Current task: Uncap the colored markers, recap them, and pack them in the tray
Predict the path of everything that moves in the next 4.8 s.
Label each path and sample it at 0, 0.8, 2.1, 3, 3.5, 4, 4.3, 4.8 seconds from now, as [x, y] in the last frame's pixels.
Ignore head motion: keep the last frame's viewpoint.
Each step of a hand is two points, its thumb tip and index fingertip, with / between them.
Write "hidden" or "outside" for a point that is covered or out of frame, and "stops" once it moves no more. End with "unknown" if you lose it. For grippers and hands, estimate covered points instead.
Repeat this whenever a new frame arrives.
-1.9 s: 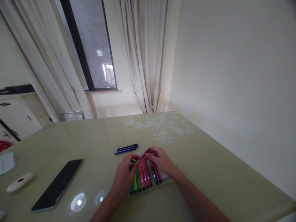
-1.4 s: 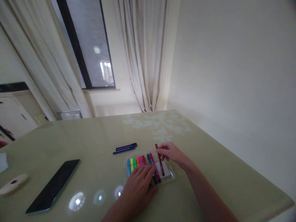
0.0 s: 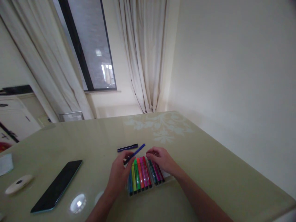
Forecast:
dark blue marker: [135, 154] [161, 156] [155, 166] stops
dark purple marker: [128, 149] [128, 149] [128, 149] [158, 152] [157, 163] stops
black marker: [128, 146] [128, 146] [128, 146] [128, 146] [128, 146] [128, 146] [125, 149] [148, 152]
left hand: [133, 157]/[133, 155] [155, 184]/[154, 167] [119, 157]/[124, 148] [154, 181]/[156, 165] [156, 187]/[162, 173] [124, 157]/[128, 148] [117, 155]/[119, 154] [144, 165]/[145, 164]
right hand: [147, 154]/[147, 156] [159, 148]/[155, 148] [155, 156]/[155, 158] [158, 147]/[158, 150] [157, 159]/[158, 160] [157, 154]/[159, 157] [156, 153]/[157, 155] [148, 147]/[149, 153]

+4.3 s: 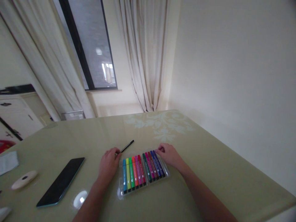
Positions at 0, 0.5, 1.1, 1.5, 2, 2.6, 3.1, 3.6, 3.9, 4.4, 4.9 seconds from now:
clear plastic marker case: [144, 171] [144, 171] [144, 171] [144, 171] [143, 166] [141, 155] [141, 156] [143, 158] [142, 156] [143, 158] [177, 144]
light blue marker: [125, 176] [125, 176] [125, 176] [125, 176] [123, 168] hidden hidden hidden hidden hidden hidden
yellow marker: [129, 175] [129, 175] [129, 175] [129, 175] [127, 168] hidden hidden hidden hidden hidden hidden
black marker: [126, 147] [149, 150] [161, 160] [162, 162] [160, 159] hidden hidden hidden hidden hidden hidden
left hand: [119, 153]/[120, 152] [145, 162]/[146, 162] [160, 189]/[167, 170] [163, 184]/[165, 169] [122, 147]/[123, 150] [143, 159]/[141, 146] [144, 159]/[141, 146] [145, 160]/[143, 147] [145, 160]/[144, 146] [137, 153]/[135, 146] [134, 153]/[136, 149]
right hand: [156, 151]/[158, 153] [149, 146]/[149, 151] [160, 157]/[161, 159] [160, 156]/[162, 158] [157, 147]/[160, 155] [146, 156]/[140, 148] [145, 161]/[135, 155] [150, 150]/[146, 141] [151, 150]/[146, 143] [148, 153]/[146, 145] [169, 145]/[166, 137]

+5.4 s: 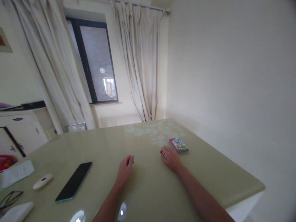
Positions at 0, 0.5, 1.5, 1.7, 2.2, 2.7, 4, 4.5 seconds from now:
clear plastic marker case: [179, 145] [179, 145] [140, 165] [144, 162] [146, 167] [145, 164] [155, 164] [156, 162]
yellow marker: hidden hidden hidden hidden hidden hidden [142, 159] [144, 170]
bright green marker: hidden hidden hidden hidden hidden hidden [144, 162] [147, 170]
pink marker: hidden hidden hidden hidden hidden hidden [149, 163] [151, 169]
red marker: hidden hidden hidden hidden hidden hidden [152, 163] [154, 170]
magenta marker: hidden hidden hidden hidden hidden hidden [158, 163] [159, 157]
left hand: [134, 155]/[133, 163] [133, 157]/[126, 165] [147, 179]/[144, 158] [145, 172]/[146, 157] [149, 173]/[151, 163] [145, 165]/[147, 161] [147, 178]/[147, 163] [148, 179]/[148, 164]
right hand: [162, 152]/[161, 153] [163, 150]/[165, 156] [152, 158]/[151, 152] [148, 170]/[147, 153] [147, 170]/[146, 162] [155, 160]/[152, 152] [165, 146]/[162, 144] [140, 153]/[141, 157]

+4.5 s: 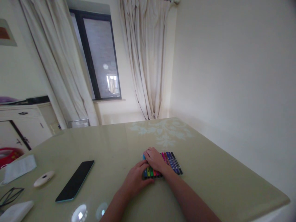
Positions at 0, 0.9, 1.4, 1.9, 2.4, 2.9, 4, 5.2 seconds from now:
light blue marker: [144, 161] [146, 166] [149, 166] [145, 158] [128, 158] [129, 167] stops
yellow marker: [148, 171] [149, 168] [152, 168] [139, 162] [126, 157] [128, 163] stops
bright green marker: [151, 171] [152, 169] [155, 169] [147, 162] [129, 158] [132, 165] stops
orange marker: hidden hidden hidden hidden [154, 169] [154, 169] [155, 159] [124, 163]
pink marker: [155, 173] [155, 173] [155, 173] [155, 173] [155, 173] [155, 173] [156, 161] [122, 164]
red marker: [159, 174] [159, 174] [159, 174] [159, 174] [159, 174] [159, 174] [159, 165] [120, 163]
left hand: [153, 181]/[153, 166] [151, 179]/[149, 157] [151, 179]/[150, 158] [143, 165]/[142, 153] [126, 162]/[125, 162] [142, 165]/[142, 155] [156, 178]/[151, 159] [148, 174]/[146, 158]
right hand: [144, 153]/[145, 157] [145, 150]/[145, 152] [149, 145]/[153, 154] [147, 146]/[146, 151] [149, 153]/[151, 155] [149, 154]/[151, 154] [159, 140]/[159, 148] [157, 147]/[158, 153]

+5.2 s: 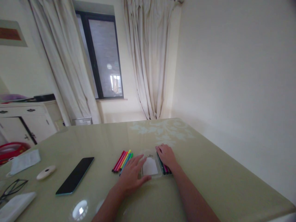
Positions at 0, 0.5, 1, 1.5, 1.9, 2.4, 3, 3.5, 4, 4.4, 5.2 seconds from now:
dark green marker: hidden hidden [164, 155] [140, 153] [116, 154] [111, 161] stops
magenta marker: hidden hidden [166, 159] [143, 154] hidden hidden hidden hidden [118, 160] stops
dark reddish-brown marker: hidden hidden [169, 162] [139, 153] hidden hidden hidden hidden [116, 161] stops
dark blue marker: [170, 162] [170, 162] [170, 162] [170, 162] [170, 162] hidden hidden hidden hidden hidden [167, 154]
left hand: [146, 173]/[145, 157] [152, 178]/[150, 163] [152, 179]/[150, 161] [134, 162]/[138, 149] [119, 157]/[117, 159] [136, 166]/[133, 154] [133, 160]/[130, 150] [130, 158]/[128, 151] [171, 173]/[162, 155] [172, 171]/[164, 155] [169, 170]/[163, 157]
right hand: [157, 147]/[157, 152] [155, 145]/[157, 150] [173, 135]/[172, 145] [152, 142]/[149, 147] [163, 145]/[165, 151] [161, 145]/[163, 148] [160, 145]/[162, 148] [160, 144]/[162, 148] [160, 144]/[162, 147] [160, 145]/[162, 148] [165, 134]/[168, 144]

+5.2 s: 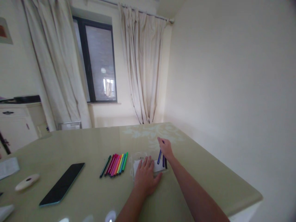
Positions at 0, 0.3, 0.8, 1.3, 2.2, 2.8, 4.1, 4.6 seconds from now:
bright green marker: [125, 162] [125, 162] [125, 162] [125, 162] [125, 162] [125, 162] [125, 155] [118, 154]
dark blue marker: [160, 157] [158, 158] [155, 160] [152, 160] [103, 160] [103, 163] [103, 163] hidden
dark purple marker: [163, 160] [159, 165] [154, 165] [152, 163] [120, 167] [101, 170] [101, 170] hidden
black marker: [166, 162] [159, 167] [153, 166] [151, 164] [119, 172] [99, 176] [99, 176] hidden
left hand: [161, 173]/[155, 161] [160, 171]/[156, 158] [154, 169]/[154, 158] [150, 166]/[152, 162] [104, 163]/[101, 165] [120, 163]/[118, 162] [124, 162]/[123, 165] [115, 158]/[114, 161]
right hand: [158, 138]/[160, 147] [166, 141]/[165, 150] [160, 143]/[160, 153] [153, 148]/[154, 157] [146, 159]/[146, 158] [150, 160]/[148, 157] stops

